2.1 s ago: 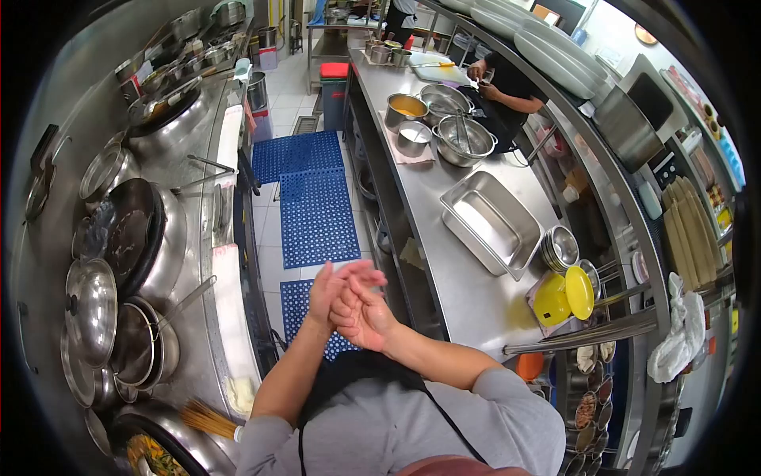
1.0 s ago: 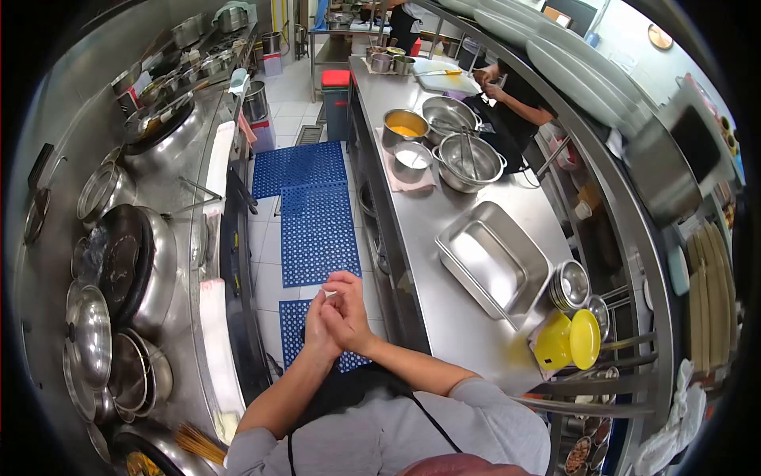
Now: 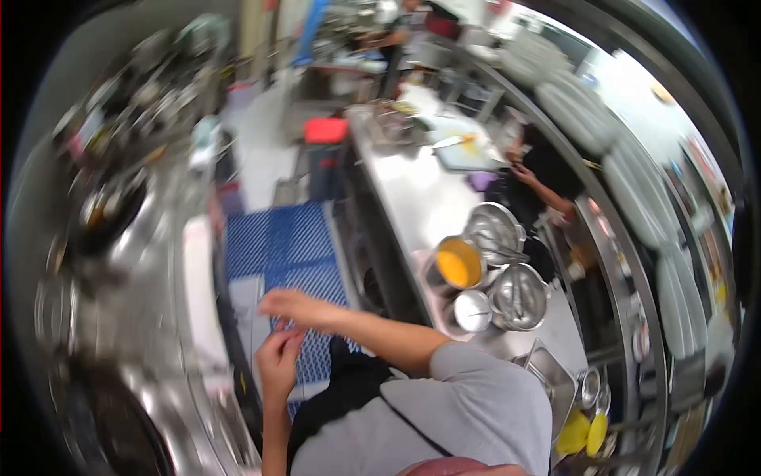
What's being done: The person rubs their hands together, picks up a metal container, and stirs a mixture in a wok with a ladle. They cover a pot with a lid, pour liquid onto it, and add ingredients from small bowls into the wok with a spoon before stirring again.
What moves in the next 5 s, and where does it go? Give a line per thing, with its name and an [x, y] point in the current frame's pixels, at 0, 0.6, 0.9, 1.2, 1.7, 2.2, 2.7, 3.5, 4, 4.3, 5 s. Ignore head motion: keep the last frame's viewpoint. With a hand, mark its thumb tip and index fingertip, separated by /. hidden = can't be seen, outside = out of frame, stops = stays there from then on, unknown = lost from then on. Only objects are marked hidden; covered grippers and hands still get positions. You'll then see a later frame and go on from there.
left hand: [295, 339]/[298, 332] [302, 190]/[303, 189] [291, 143]/[293, 142] [291, 128]/[292, 125] [313, 70]/[317, 71] [336, 70]/[347, 68] [346, 71]/[337, 79] [347, 74]/[348, 77] [341, 76]/[339, 80] [341, 77]/[339, 81] [332, 94]/[330, 94]
right hand: [264, 305]/[262, 311] [286, 167]/[288, 169] [291, 121]/[291, 122] [299, 96]/[296, 101] [310, 77]/[316, 76] [358, 53]/[368, 63] [350, 70]/[338, 73] [353, 74]/[352, 74] [343, 77]/[343, 77] [343, 78]/[343, 76] [336, 92]/[337, 87]

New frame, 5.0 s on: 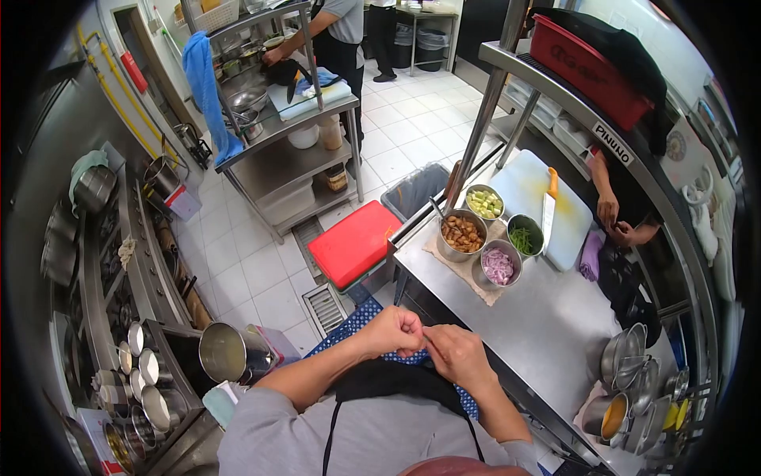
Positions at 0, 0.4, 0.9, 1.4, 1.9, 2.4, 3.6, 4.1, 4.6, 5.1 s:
left hand: [423, 344]/[416, 343] [418, 364]/[414, 356] [477, 421]/[475, 427] outside outside unknown
right hand: [431, 343]/[428, 333] [423, 356]/[426, 349] [474, 402]/[467, 396] outside outside outside unknown

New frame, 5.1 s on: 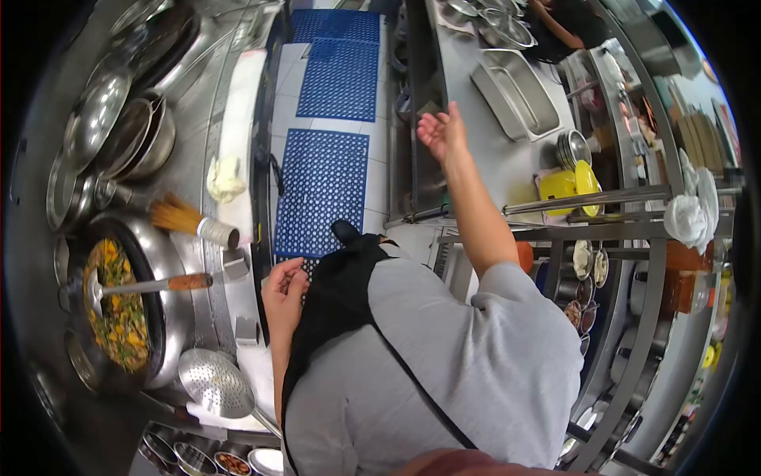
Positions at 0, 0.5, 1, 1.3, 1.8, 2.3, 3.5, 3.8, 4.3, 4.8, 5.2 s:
rectangular stainless steel food pan: [516, 94] [516, 94] [444, 78] [329, 83] [203, 393] [237, 423] [225, 397] stops
long steel ladle with wooden handle: [145, 287] [145, 287] [145, 287] [145, 287] [145, 287] [145, 287] [144, 279] [132, 258] [112, 248] [119, 264] [105, 279]
left hand: [301, 273]/[301, 262] [314, 232]/[314, 219] [288, 216]/[277, 194] [254, 298]/[199, 253] [297, 470]/[250, 465] [298, 447]/[281, 445] [276, 446]/[273, 442] [314, 436]/[310, 430] [285, 307]/[278, 310] [284, 313]/[291, 310] [308, 328]/[304, 325]
right hand: [455, 101]/[434, 114] [507, 102]/[499, 101] [471, 116]/[469, 116] [384, 96]/[378, 92] [162, 331]/[158, 328] [212, 380]/[202, 374] [152, 291]/[141, 277] [148, 263]/[131, 251] [122, 252]/[113, 241] [117, 272]/[120, 269] [104, 291]/[108, 293]

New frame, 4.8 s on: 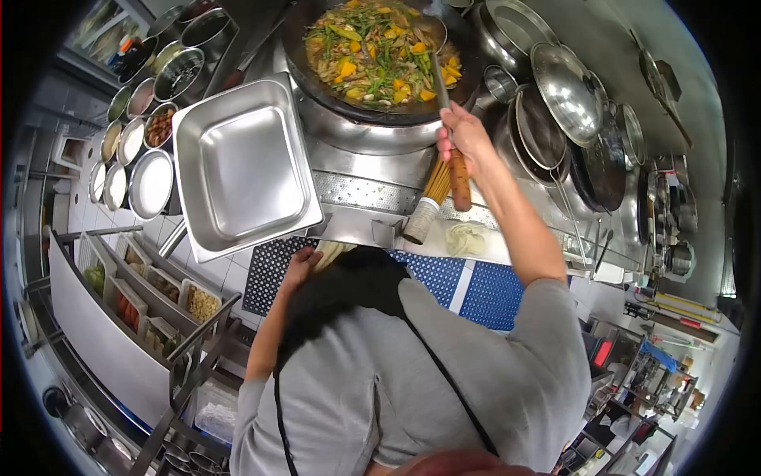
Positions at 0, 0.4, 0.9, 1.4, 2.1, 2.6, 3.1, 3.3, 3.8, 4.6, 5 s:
long steel ladle with wooden handle: [445, 105] [455, 107] [454, 78] [459, 102] [446, 140] [471, 123] [414, 109] [427, 115] [452, 87] [477, 113] [440, 118]
left hand: [318, 251]/[319, 257] [299, 274]/[301, 267] [273, 286]/[271, 281] [286, 279]/[285, 274] [285, 270]/[284, 262] [276, 273]/[276, 270] [268, 278]/[268, 272] [269, 276]/[269, 271] [276, 271]/[276, 268] [288, 264]/[286, 257] [289, 264]/[288, 259]
right hand: [442, 108]/[439, 105] [450, 109]/[440, 104] [451, 100]/[464, 71] [467, 132]/[466, 94] [460, 181]/[463, 147] [482, 162]/[489, 131] [410, 99]/[411, 110] [421, 109]/[426, 118] [444, 110]/[458, 83] [487, 148]/[492, 115] [451, 148]/[457, 116]

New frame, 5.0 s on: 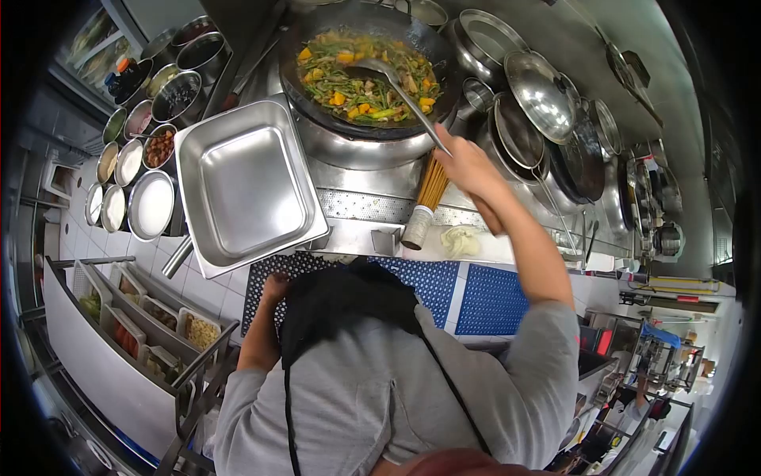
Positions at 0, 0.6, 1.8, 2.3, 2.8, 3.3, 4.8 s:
rectangular stainless steel food pan: [249, 186] [249, 186] [249, 186] [249, 186] [249, 186] [249, 186] [103, 345]
long steel ladle with wooden handle: [429, 129] [427, 131] [462, 85] [412, 90] [469, 169] [442, 137] [415, 142]
left hand: [289, 283]/[287, 279] [275, 294]/[275, 290] [275, 293]/[275, 288] [275, 312]/[275, 309] [277, 278]/[279, 274] [275, 293]/[276, 287] [127, 405]/[131, 419]
right hand: [442, 154]/[444, 125] [441, 160]/[441, 132] [463, 101]/[469, 85] [418, 105]/[406, 76] [494, 227]/[492, 177] [460, 177]/[453, 139] [368, 208]/[365, 182]

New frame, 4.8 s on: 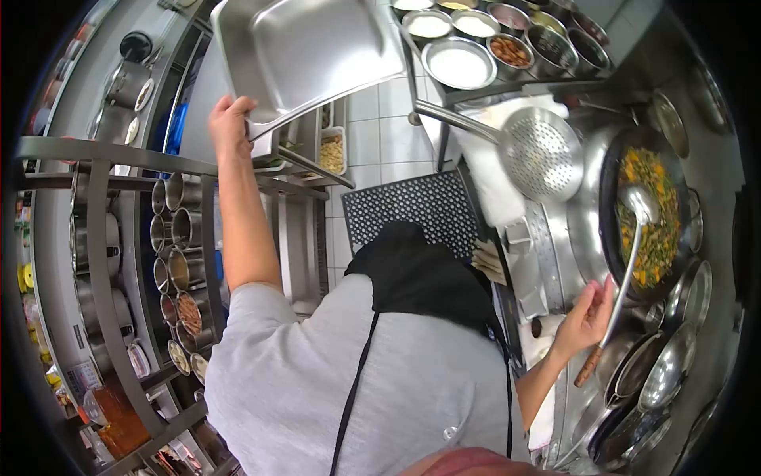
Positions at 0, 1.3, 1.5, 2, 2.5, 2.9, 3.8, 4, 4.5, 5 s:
rectangular stainless steel food pan: [312, 54] [241, 93] [241, 93] [241, 93] [241, 93] [241, 93] [241, 93] [241, 93] [241, 93] hidden
long steel ladle with wooden handle: [623, 286] [623, 286] [623, 286] [622, 283] [662, 261] [633, 281] [621, 311] [627, 307] [634, 299] [616, 280]
left hand: [252, 100]/[237, 109] [466, 278]/[471, 277] [461, 272]/[462, 267] [445, 215]/[444, 212] [408, 201]/[410, 194] [426, 213]/[426, 211] [627, 255]/[624, 246] [627, 256]/[619, 244] [626, 259]/[617, 244] [622, 259]/[617, 243]
right hand: [590, 287]/[608, 275] [495, 338]/[489, 345] [501, 359]/[497, 363] [605, 321]/[622, 313] [661, 262]/[659, 263] [618, 311]/[639, 296] [600, 342]/[612, 331] [607, 333]/[619, 324] [613, 309]/[631, 309] [576, 340]/[571, 327]

